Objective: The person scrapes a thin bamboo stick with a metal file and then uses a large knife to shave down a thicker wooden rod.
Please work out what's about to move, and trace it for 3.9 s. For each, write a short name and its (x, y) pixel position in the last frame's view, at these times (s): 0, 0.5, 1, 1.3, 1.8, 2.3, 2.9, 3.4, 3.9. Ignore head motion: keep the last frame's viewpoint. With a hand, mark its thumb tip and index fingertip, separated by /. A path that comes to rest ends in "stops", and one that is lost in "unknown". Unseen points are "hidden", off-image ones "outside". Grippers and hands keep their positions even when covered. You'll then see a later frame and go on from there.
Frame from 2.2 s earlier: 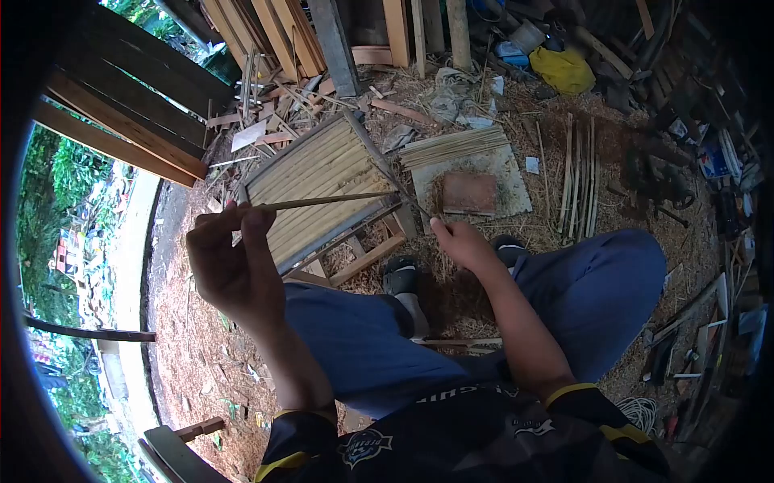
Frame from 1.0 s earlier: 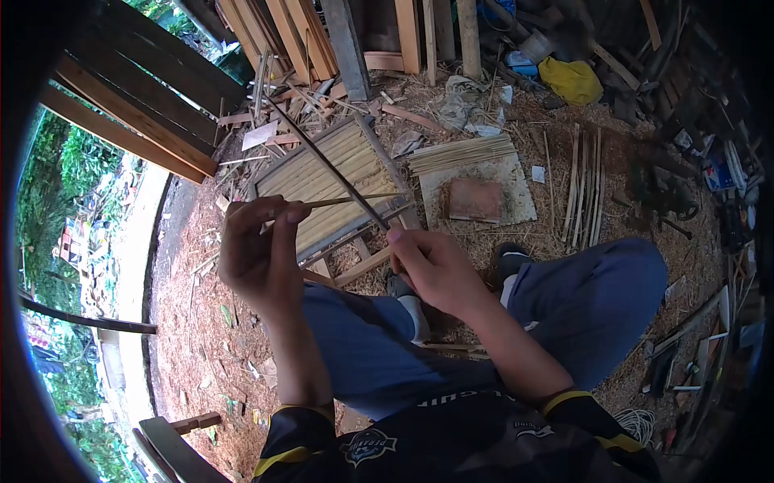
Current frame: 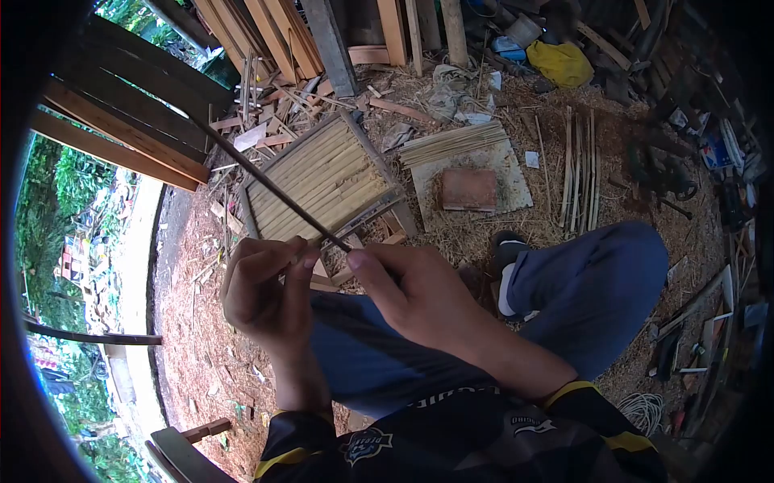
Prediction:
thin bamboo stick: (321, 239) (329, 242) (330, 244) (323, 239) (318, 233) (318, 231) (308, 219) (304, 214) (299, 202)
large metal knife: (305, 217) (310, 223) (313, 220) (326, 215) (345, 205) (336, 204) (360, 198) (392, 194) (405, 198)
left hand: (308, 252)/(290, 251) (318, 258)/(300, 260) (315, 257)/(298, 256) (299, 251)/(287, 251) (298, 251)/(284, 248) (286, 245)/(277, 245) (270, 233)/(260, 238) (266, 229)/(255, 232) (241, 213)/(234, 211)
right hand: (355, 264)/(372, 287) (362, 267)/(380, 287) (371, 262)/(382, 277) (374, 255)/(389, 272) (385, 246)/(398, 260) (387, 242)/(399, 258) (398, 229)/(406, 247) (414, 223)/(425, 243) (427, 220)/(436, 250)

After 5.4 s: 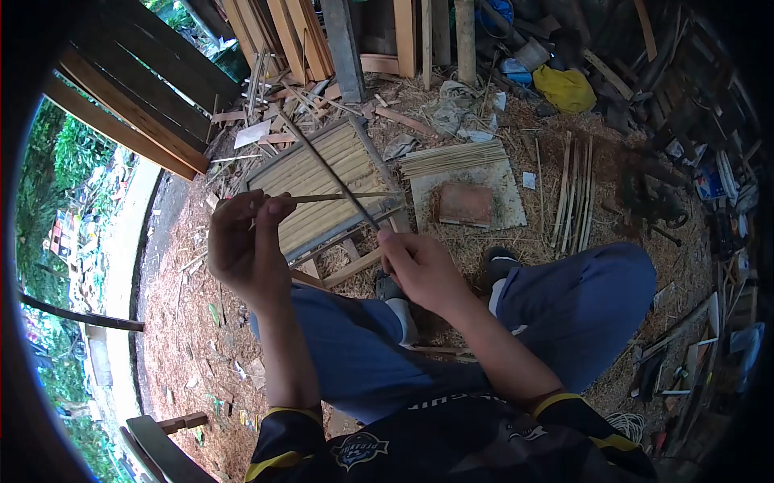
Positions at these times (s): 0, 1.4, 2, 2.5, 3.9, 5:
thin bamboo stick: (312, 198) (338, 212) (340, 214) (346, 216) (338, 206) (333, 205)
large metal knife: (347, 192) (353, 193) (359, 196) (345, 204) (381, 199) (400, 195)
left hand: (262, 202)/(254, 192) (295, 222)/(285, 221) (301, 226)/(289, 221) (312, 228)/(299, 223) (296, 214)/(286, 210) (295, 209)/(285, 208)
right hand: (383, 233)/(395, 271) (387, 232)/(401, 260) (392, 232)/(399, 251) (391, 238)/(399, 258) (412, 226)/(420, 248) (425, 218)/(440, 244)

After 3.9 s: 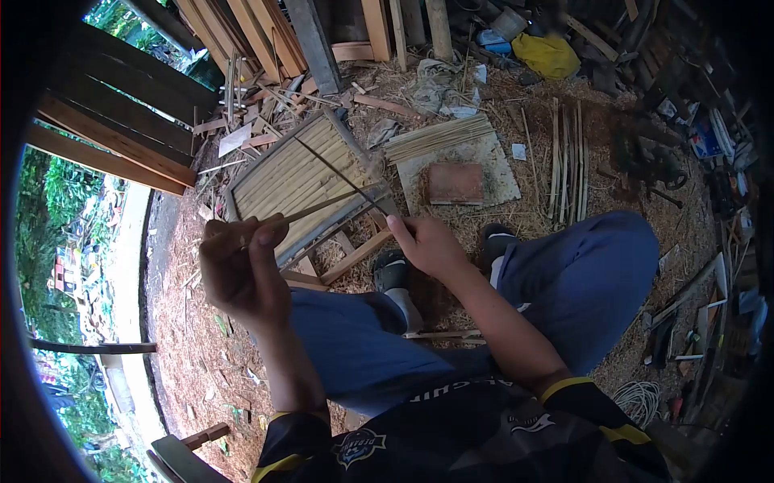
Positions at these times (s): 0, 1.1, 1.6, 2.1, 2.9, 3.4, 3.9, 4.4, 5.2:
thin bamboo stick: (300, 214) (294, 214) (298, 221) (299, 222) (303, 232) (309, 233) (300, 228) (295, 224) (290, 207)
large metal knife: (359, 192) (381, 184) (306, 206) (286, 218) (347, 195) (329, 200) (331, 198) (350, 193) (367, 186)
left hand: (258, 229)/(248, 227) (256, 224)/(246, 225) (266, 237)/(252, 232) (267, 236)/(254, 233) (271, 251)/(257, 245) (281, 258)/(264, 249) (264, 245)/(248, 239) (257, 242)/(247, 237) (219, 226)/(224, 217)
right hand: (393, 217)/(406, 238) (409, 205)/(429, 230) (358, 229)/(375, 246) (351, 244)/(369, 261) (376, 223)/(391, 244) (368, 232)/(383, 247) (369, 227)/(382, 242) (388, 215)/(404, 234) (394, 208)/(414, 231)

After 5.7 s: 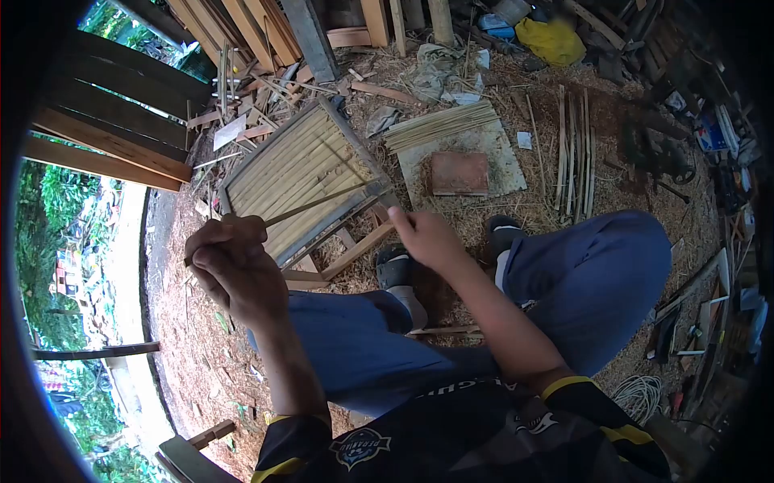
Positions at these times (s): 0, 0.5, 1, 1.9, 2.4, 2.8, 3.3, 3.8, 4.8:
thin bamboo stick: (288, 215) (286, 215) (283, 214) (267, 215) (275, 217) (280, 221) (289, 232) stops
large metal knife: (366, 184) (382, 185) (381, 191) (354, 187) (328, 201) (331, 198) (302, 213) (327, 204) (356, 194)
left hand: (195, 258)/(222, 229) (195, 250)/(228, 226) (193, 245)/(225, 217) (167, 274)/(203, 253) (177, 269)/(217, 249) (182, 278)/(222, 256) (205, 293)/(246, 271) (209, 295)/(248, 271) (198, 290)/(241, 265)
right hand: (392, 212)/(403, 234) (407, 209)/(419, 233) (411, 216)/(423, 235) (389, 218)/(399, 241) (368, 233)/(384, 248) (363, 232)/(381, 255) (348, 248)/(371, 270) (369, 236)/(385, 255) (385, 224)/(398, 239)

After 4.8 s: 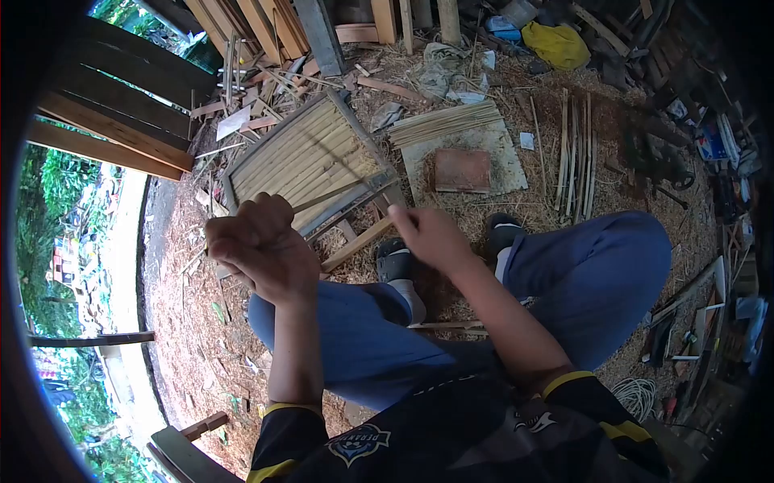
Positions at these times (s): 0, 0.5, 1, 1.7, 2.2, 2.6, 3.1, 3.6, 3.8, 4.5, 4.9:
thin bamboo stick: (302, 206) (299, 206) (299, 203) (300, 202) (304, 195) (309, 195) (300, 197) (299, 208) (299, 211) (311, 209) (321, 209)
large metal knife: (364, 182) (355, 184) (378, 175) (387, 177) (386, 170) (391, 180) (389, 176) (309, 192) (307, 195) (323, 191) (319, 195)
left hand: (208, 262)/(252, 241) (205, 259)/(249, 241) (202, 254)/(246, 239) (200, 249)/(244, 239) (194, 245)/(239, 233) (198, 241)/(243, 230) (195, 242)/(240, 229) (206, 262)/(248, 245) (210, 265)/(251, 246) (220, 270)/(262, 248) (225, 271)/(267, 250)
right hand: (392, 212)/(403, 229) (390, 213)/(405, 230) (402, 203)/(413, 224) (410, 200)/(422, 222) (411, 196)/(429, 218) (417, 197)/(436, 222) (415, 200)/(433, 224) (355, 226)/(376, 247) (352, 232)/(377, 255) (365, 228)/(387, 251) (372, 226)/(394, 248)

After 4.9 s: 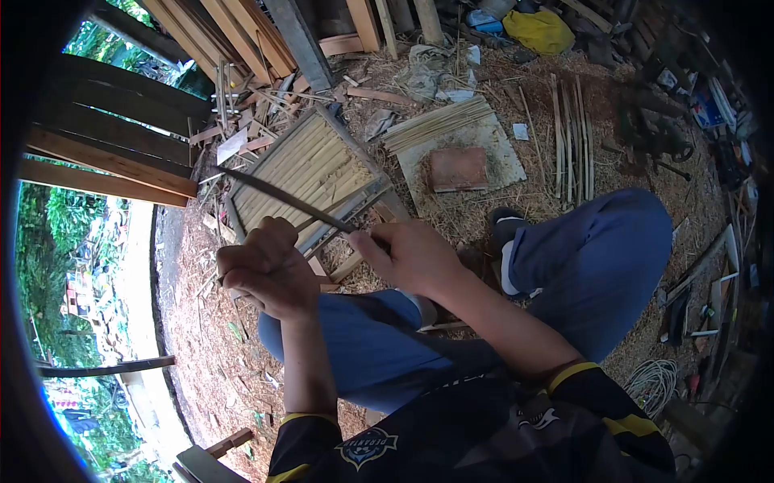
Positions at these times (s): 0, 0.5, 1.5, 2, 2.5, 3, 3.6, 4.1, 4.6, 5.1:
thin bamboo stick: (304, 225) (306, 222) (300, 217) (297, 216) (296, 214) (285, 214) (276, 207) (285, 213) (291, 213) (292, 212)
large metal knife: (310, 210) (331, 198) (360, 188) (365, 190) (369, 189) (383, 184) (369, 180) (309, 202) (338, 196) (375, 188)
left hand: (221, 288)/(260, 266) (226, 287)/(262, 265) (209, 278)/(251, 258) (211, 275)/(251, 261) (201, 268)/(244, 254) (188, 263)/(231, 246) (176, 253)/(221, 241) (196, 268)/(231, 243) (201, 270)/(244, 248) (201, 270)/(247, 248)
right hand: (362, 234)/(387, 253) (371, 223)/(390, 241) (394, 211)/(411, 229) (399, 210)/(415, 230) (402, 209)/(418, 228) (408, 200)/(428, 218) (395, 202)/(414, 231) (353, 228)/(375, 251) (375, 221)/(390, 240) (397, 213)/(411, 234)

